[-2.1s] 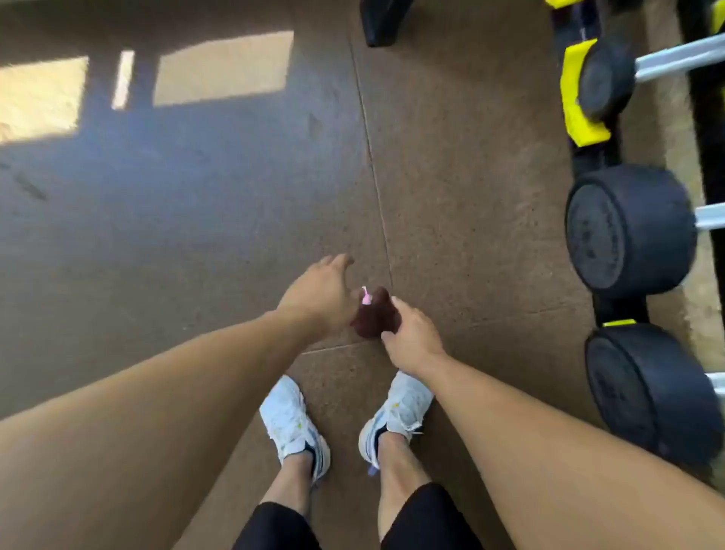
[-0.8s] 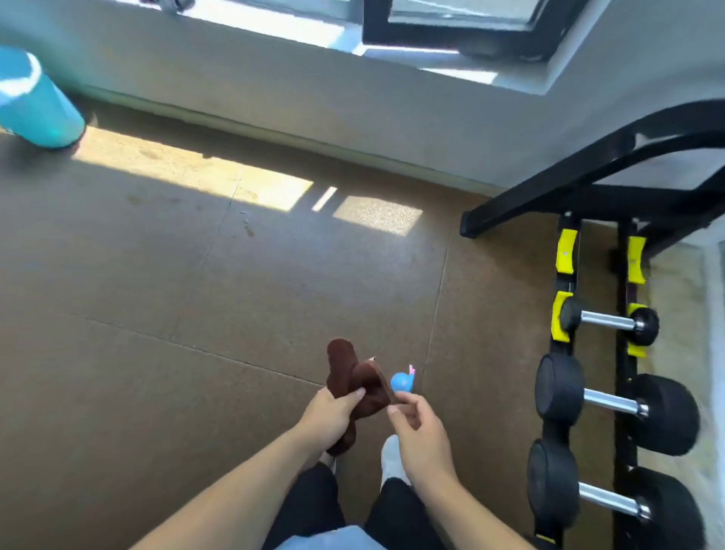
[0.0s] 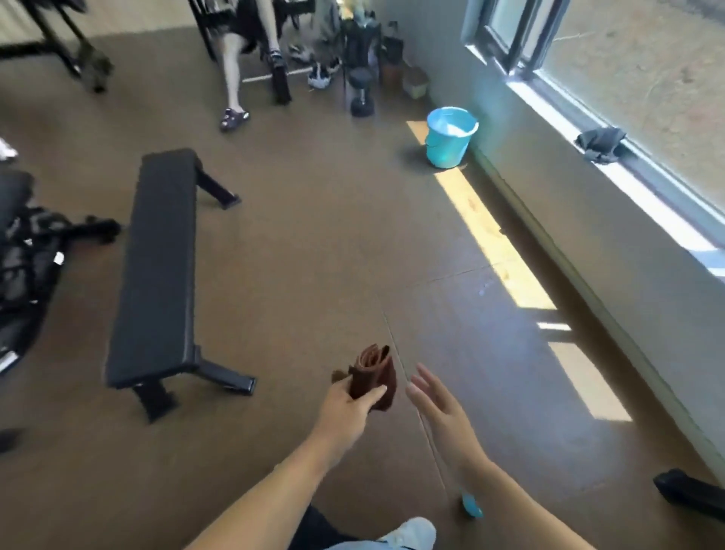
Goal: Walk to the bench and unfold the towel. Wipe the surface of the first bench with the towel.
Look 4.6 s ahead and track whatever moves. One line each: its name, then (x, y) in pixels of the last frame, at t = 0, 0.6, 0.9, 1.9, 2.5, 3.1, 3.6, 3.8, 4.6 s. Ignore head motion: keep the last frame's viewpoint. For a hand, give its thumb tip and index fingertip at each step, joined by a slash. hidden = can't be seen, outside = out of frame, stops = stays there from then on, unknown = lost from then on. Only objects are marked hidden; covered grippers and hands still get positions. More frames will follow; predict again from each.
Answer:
brown towel: (372, 378) (116, 397) (67, 380) (55, 309) (82, 327) (108, 332) (132, 352) (114, 357) (128, 362)
left hand: (383, 386)/(382, 377) (139, 399)/(142, 380) (67, 392)/(44, 389) (46, 343)/(71, 365) (33, 354)/(49, 358) (104, 357)/(112, 362) (93, 385)/(115, 397) (99, 382)/(140, 383) (122, 400)/(146, 390)
right hand: (402, 390)/(412, 364) (120, 378)/(92, 378) (90, 367)/(88, 360) (61, 296)/(26, 313) (97, 284)/(99, 291) (107, 335)/(112, 334) (128, 366)/(116, 356) (111, 371)/(93, 373) (138, 373)/(118, 375)

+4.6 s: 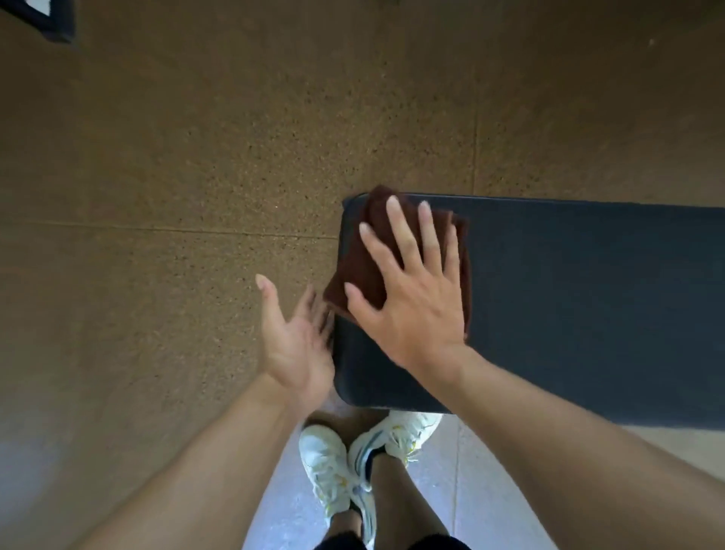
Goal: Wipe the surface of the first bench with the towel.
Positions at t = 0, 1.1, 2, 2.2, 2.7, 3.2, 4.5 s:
brown towel: (394, 256) (486, 230) (560, 312) (556, 343) (562, 376) (507, 232) (666, 224)
left hand: (268, 273)/(324, 279) (367, 404)/(344, 331) (490, 427)/(436, 287) (495, 424)/(432, 286) (489, 416)/(433, 286) (471, 415)/(437, 295) (548, 446)/(547, 381)
right hand: (351, 287)/(367, 231) (455, 200)/(516, 173) (529, 325)/(558, 276) (525, 350)/(550, 302) (547, 417)/(534, 357) (462, 263)/(490, 194) (635, 213)/(655, 173)

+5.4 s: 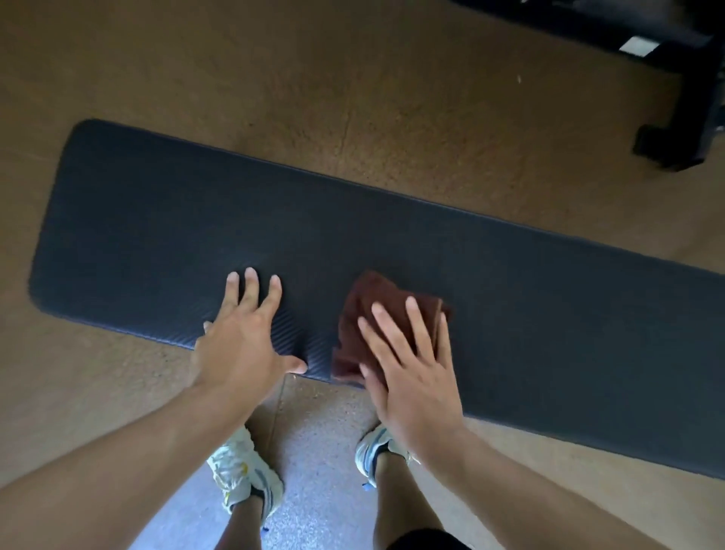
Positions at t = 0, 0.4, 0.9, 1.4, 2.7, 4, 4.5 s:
brown towel: (385, 329) (437, 217) (368, 244) (371, 361) (599, 409) (432, 373) (651, 268)
left hand: (313, 358)/(273, 267) (314, 357)/(273, 271) (294, 376)/(239, 307) (257, 458)/(226, 397) (534, 386)/(530, 326) (427, 479)/(413, 437) (527, 458)/(526, 406)
right hand: (367, 359)/(368, 316) (397, 225)/(431, 184) (337, 267)/(356, 221) (352, 402)/(360, 351) (583, 458)/(589, 403) (431, 416)/(412, 372) (613, 268)/(646, 231)

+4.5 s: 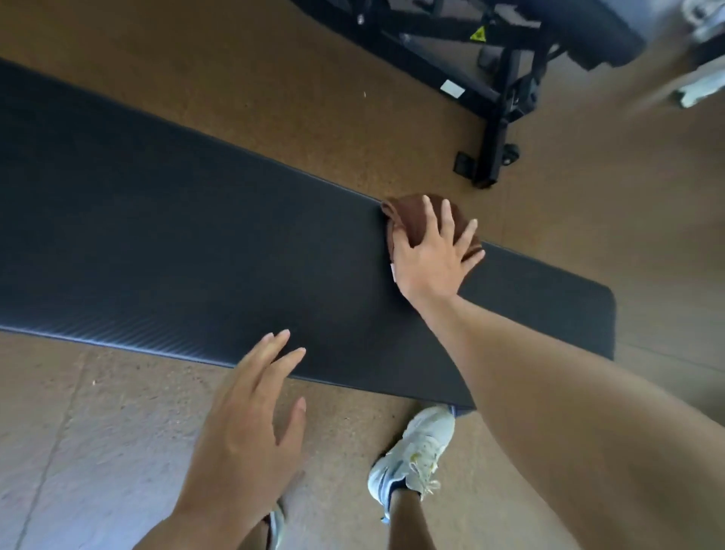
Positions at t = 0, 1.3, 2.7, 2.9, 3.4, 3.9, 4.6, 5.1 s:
brown towel: (428, 230) (524, 273) (423, 350) (433, 368) (662, 379) outside (594, 345) (566, 332)
left hand: (302, 405)/(303, 350) (520, 335)/(463, 281) (405, 338)/(407, 324) (456, 387)/(429, 367) (604, 341)/(595, 340) (603, 299)/(591, 288) (578, 378)/(585, 346) (570, 299)/(575, 270)
right hand: (399, 228)/(426, 200) (514, 284)/(526, 246) (407, 391)/(406, 342) (442, 364)/(430, 353) (701, 368)/(688, 372) outside (604, 387)/(601, 355) (565, 316)/(577, 295)

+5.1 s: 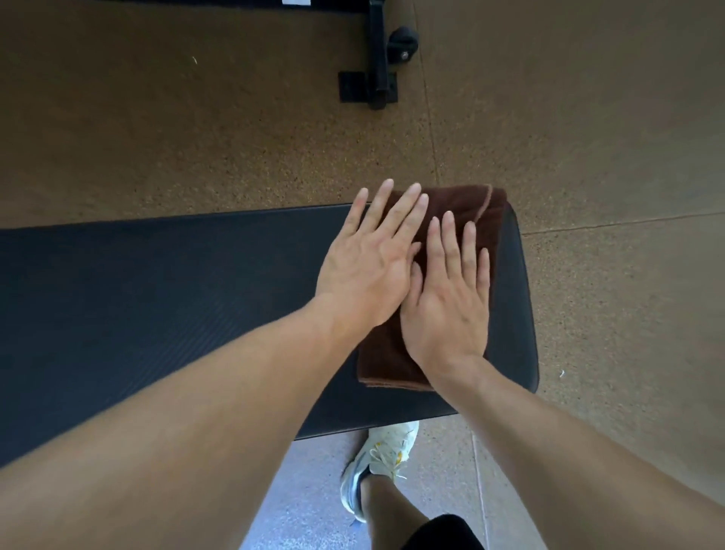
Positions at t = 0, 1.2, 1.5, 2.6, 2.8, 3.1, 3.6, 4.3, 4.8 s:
brown towel: (428, 284) (483, 310) (310, 322) (125, 320) (134, 322) (61, 332) outside outside outside
left hand: (413, 238)/(415, 191) (487, 314)/(489, 258) (279, 353)/(273, 290) (103, 299)/(103, 233) (114, 301)/(117, 237) (22, 314)/(32, 249) outside outside outside
right hand: (417, 264)/(440, 223) (491, 331)/(507, 288) (298, 370)/(308, 316) (129, 322)/(164, 275) (137, 321)/(176, 275) (59, 333)/(103, 281) outside outside outside

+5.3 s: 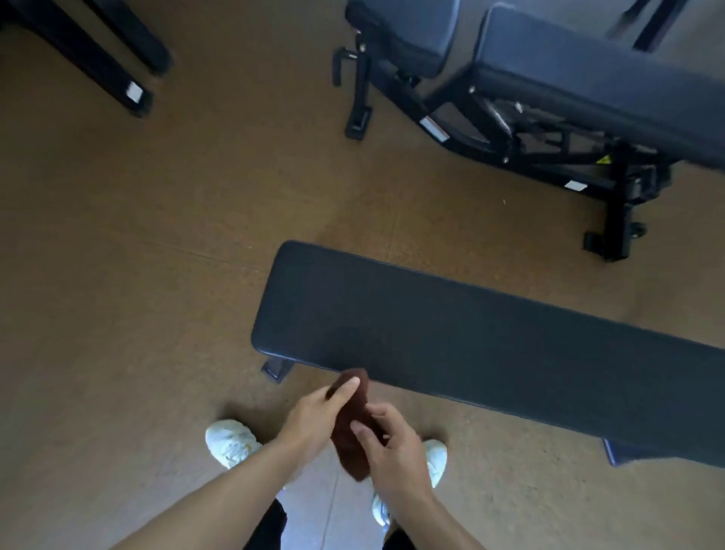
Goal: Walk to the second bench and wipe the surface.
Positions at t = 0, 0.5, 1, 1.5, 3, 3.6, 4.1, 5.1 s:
brown towel: (355, 423) outside outside outside outside outside outside (441, 6)
left hand: (356, 379)/(359, 396) outside outside outside outside outside outside (401, 20)/outside
right hand: (356, 431)/(355, 418) outside outside outside outside outside outside outside

